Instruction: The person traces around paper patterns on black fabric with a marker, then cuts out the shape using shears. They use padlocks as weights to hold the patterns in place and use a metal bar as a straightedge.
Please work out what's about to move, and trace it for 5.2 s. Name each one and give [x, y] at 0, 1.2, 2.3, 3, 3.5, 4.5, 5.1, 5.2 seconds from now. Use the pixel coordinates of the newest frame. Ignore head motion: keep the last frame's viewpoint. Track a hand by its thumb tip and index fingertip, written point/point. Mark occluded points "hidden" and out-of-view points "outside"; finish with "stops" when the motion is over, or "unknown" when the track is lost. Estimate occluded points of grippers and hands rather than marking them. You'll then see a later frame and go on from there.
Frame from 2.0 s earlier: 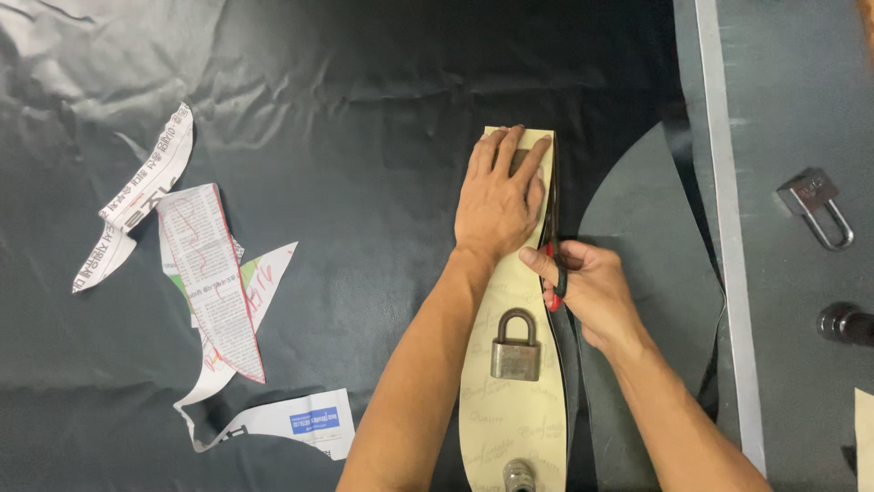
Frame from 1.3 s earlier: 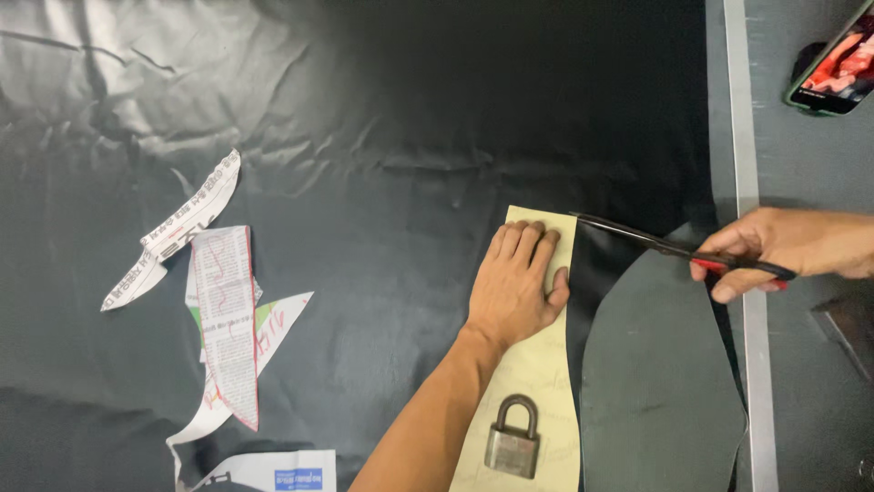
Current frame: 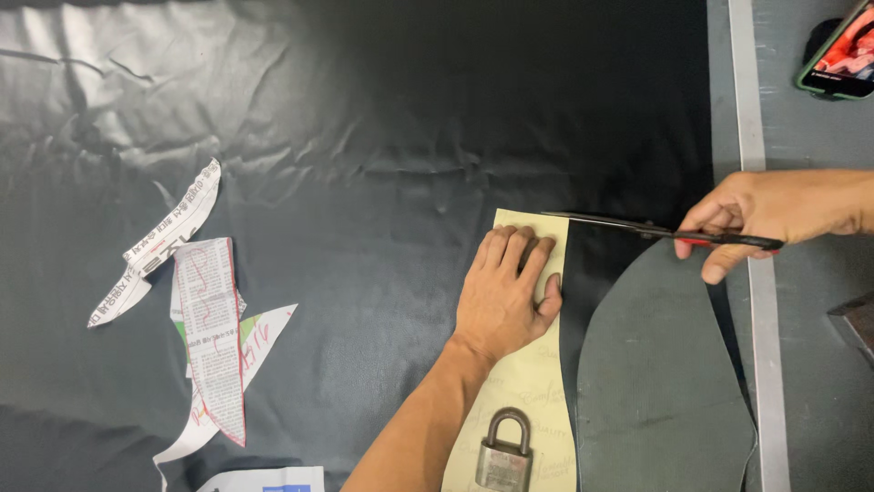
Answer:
red-handled shears: [662, 232] [605, 225] outside outside outside outside outside outside
left hand: [553, 279]/[548, 237] [546, 283]/[541, 244] outside outside outside outside stops
right hand: [708, 282]/[696, 257] [638, 281]/[633, 248] outside outside outside outside outside outside

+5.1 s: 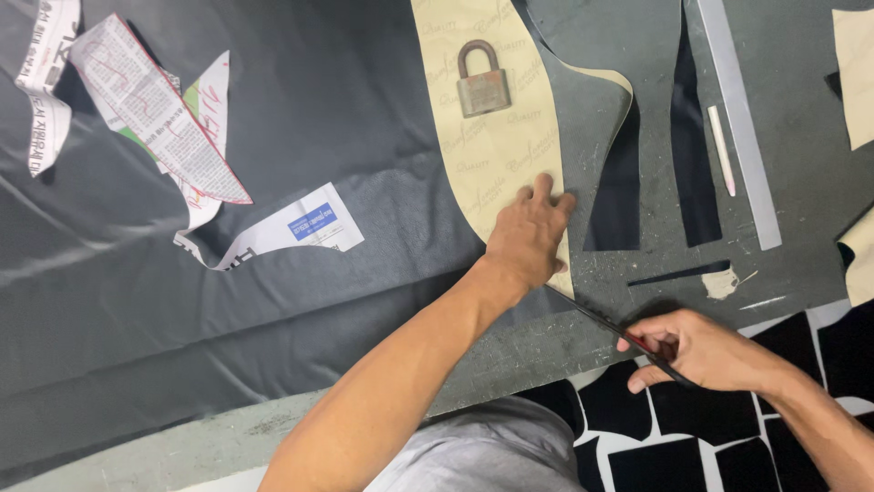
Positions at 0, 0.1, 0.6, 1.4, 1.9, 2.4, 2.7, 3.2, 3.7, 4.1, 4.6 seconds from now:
red-handled shears: [621, 332] [620, 334] [613, 336] [593, 334] [585, 339] [569, 338] [565, 335] [555, 334] [537, 329] [528, 323] [513, 307]
left hand: [557, 272]/[567, 201] [558, 273]/[566, 203] [593, 270]/[566, 221] [576, 263]/[571, 206] [570, 264]/[569, 209] [568, 267]/[568, 205] [572, 260]/[571, 205] [577, 260]/[571, 205] [595, 268]/[576, 212] [595, 272]/[578, 220] [608, 249]/[578, 226]
right hand: [628, 388]/[625, 358] [625, 387]/[624, 357] [611, 385]/[615, 359] [574, 370]/[583, 351] [556, 363]/[566, 344] [534, 355]/[539, 333] [533, 355]/[538, 323] [520, 354]/[529, 318] [503, 344]/[515, 330] [506, 328]/[518, 327] [497, 308]/[505, 303]

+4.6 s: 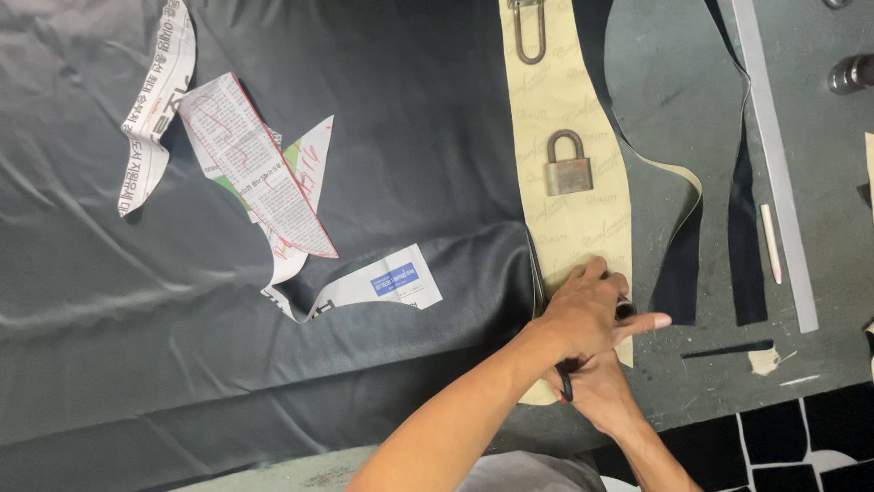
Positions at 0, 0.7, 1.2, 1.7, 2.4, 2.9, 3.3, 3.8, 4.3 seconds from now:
red-handled shears: [560, 372] [543, 271] [538, 237] [534, 201] [535, 185] [530, 182] [531, 154] [522, 107] [516, 58]
rusty long-shackle padlock: [529, 25] [529, 25] [529, 25] [529, 25] [529, 25] outside outside stops
left hand: [658, 327]/[621, 299] [498, 240]/[491, 228] [498, 250]/[490, 231] [496, 248]/[489, 226] [511, 60]/[505, 27] [523, 0]/outside [456, 37]/[443, 1] [451, 32]/outside [448, 23]/outside
right hand: [543, 371]/[552, 367] [524, 322]/[530, 315] [518, 284]/[524, 282] [515, 243]/[519, 242] [512, 236]/[517, 236] [503, 235]/[513, 238] [510, 211]/[517, 214] [505, 165]/[513, 171] [497, 115]/[509, 125]

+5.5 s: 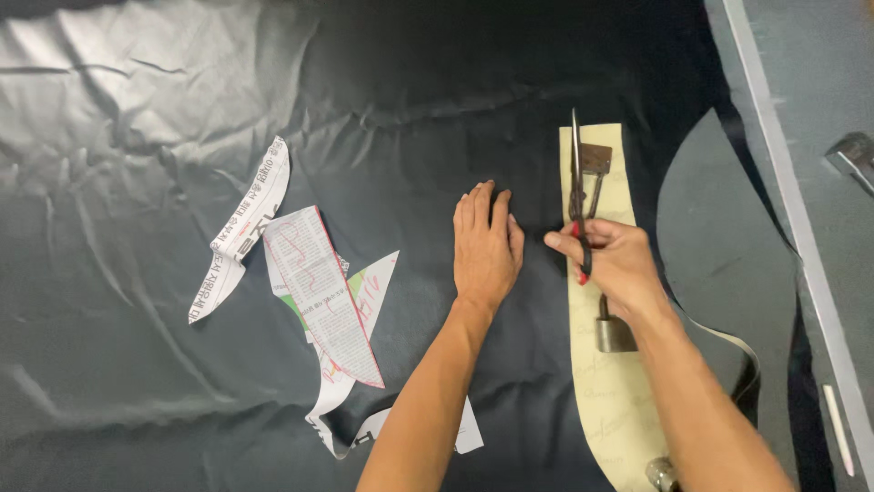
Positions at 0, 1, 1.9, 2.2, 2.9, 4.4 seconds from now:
red-handled shears: [578, 202] [785, 338] stops
wide brass padlock: [616, 332] [710, 359] [755, 358] stops
rusty long-shackle padlock: [594, 171] [594, 171] [716, 233] [735, 287] stops
cylindrical metal socket weight: [662, 474] [686, 473] [777, 397] stops
white marker pencil: [839, 428] [839, 428] [839, 428] [817, 437] hidden [743, 468]
cream-backed fabric template piece: [601, 314] [601, 314] [601, 314] [601, 314] outside [509, 323]
left hand: [511, 220]/[503, 194] [710, 389]/[706, 342] [671, 216]/[636, 196] [688, 472]/[651, 414] outside [501, 463]/[506, 438]
right hand: [555, 243]/[564, 242] [670, 483]/[655, 464] [830, 421]/[829, 400] [798, 443]/[807, 423] [794, 468]/[790, 441] [683, 442]/[670, 435]

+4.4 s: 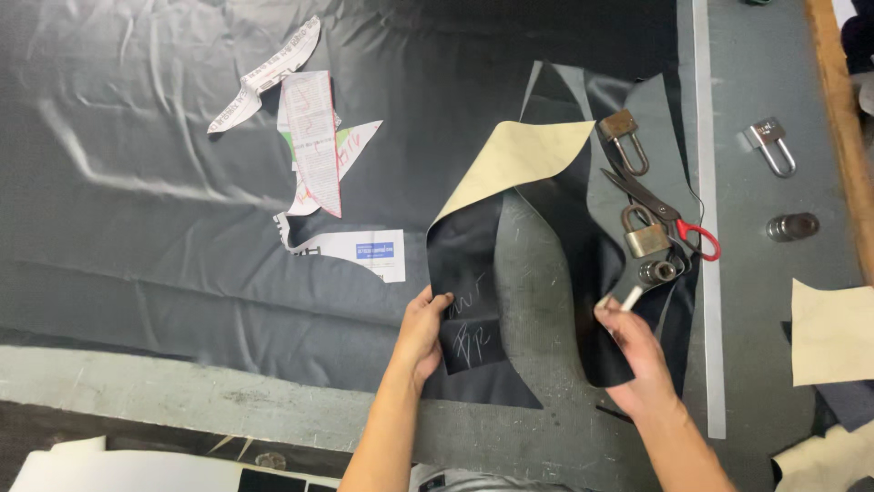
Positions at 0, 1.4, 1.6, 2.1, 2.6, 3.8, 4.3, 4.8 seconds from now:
white marker pencil: [630, 301] [590, 352] [594, 373] [593, 356] [600, 353] [607, 317] [656, 301] [638, 294]
cream-backed fabric template piece: [485, 198] [496, 187] [496, 187] [496, 187] [496, 187] [496, 187] [496, 187] [512, 183]
left hand: [452, 295]/[460, 282] [553, 368]/[564, 294] [552, 370]/[564, 292] [556, 348]/[560, 287] [541, 354]/[556, 290] [553, 372]/[561, 291] [574, 400]/[563, 335] [474, 226]/[464, 204]
right hand: [598, 318]/[590, 314] [573, 347]/[570, 333] [570, 366]/[565, 356] [577, 359]/[571, 346] [583, 348]/[580, 339] [593, 318]/[587, 304] [631, 286]/[626, 272] [599, 289]/[622, 266]

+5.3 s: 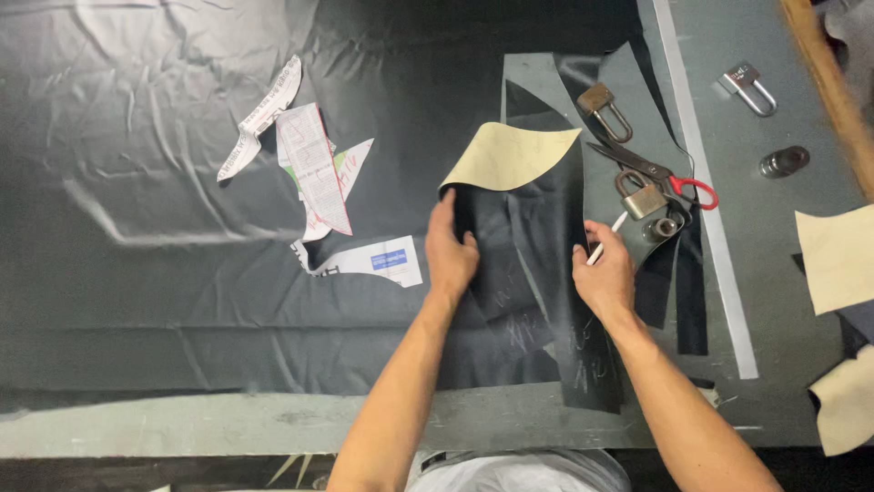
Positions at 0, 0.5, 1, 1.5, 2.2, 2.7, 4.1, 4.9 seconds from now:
white marker pencil: [606, 239] [531, 286] hidden hidden [402, 221] [495, 289] [440, 319] [541, 261]
cream-backed fabric template piece: [492, 178] [472, 226] hidden hidden hidden hidden hidden hidden
black cut fabric piece: [557, 246] [486, 269] hidden hidden hidden hidden hidden hidden
long paper pattern with blue label: [315, 232] [315, 232] [315, 232] [315, 232] [329, 225] [390, 178] [427, 205] [425, 203]
left hand: [467, 233]/[451, 189] [467, 274]/[481, 247] [288, 195]/[289, 179] [335, 197]/[325, 160] [344, 227]/[340, 196] [425, 208]/[419, 149] [384, 103]/[359, 62] [322, 148]/[282, 100]
right hand: [576, 246]/[587, 222] [507, 298]/[524, 282] unknown

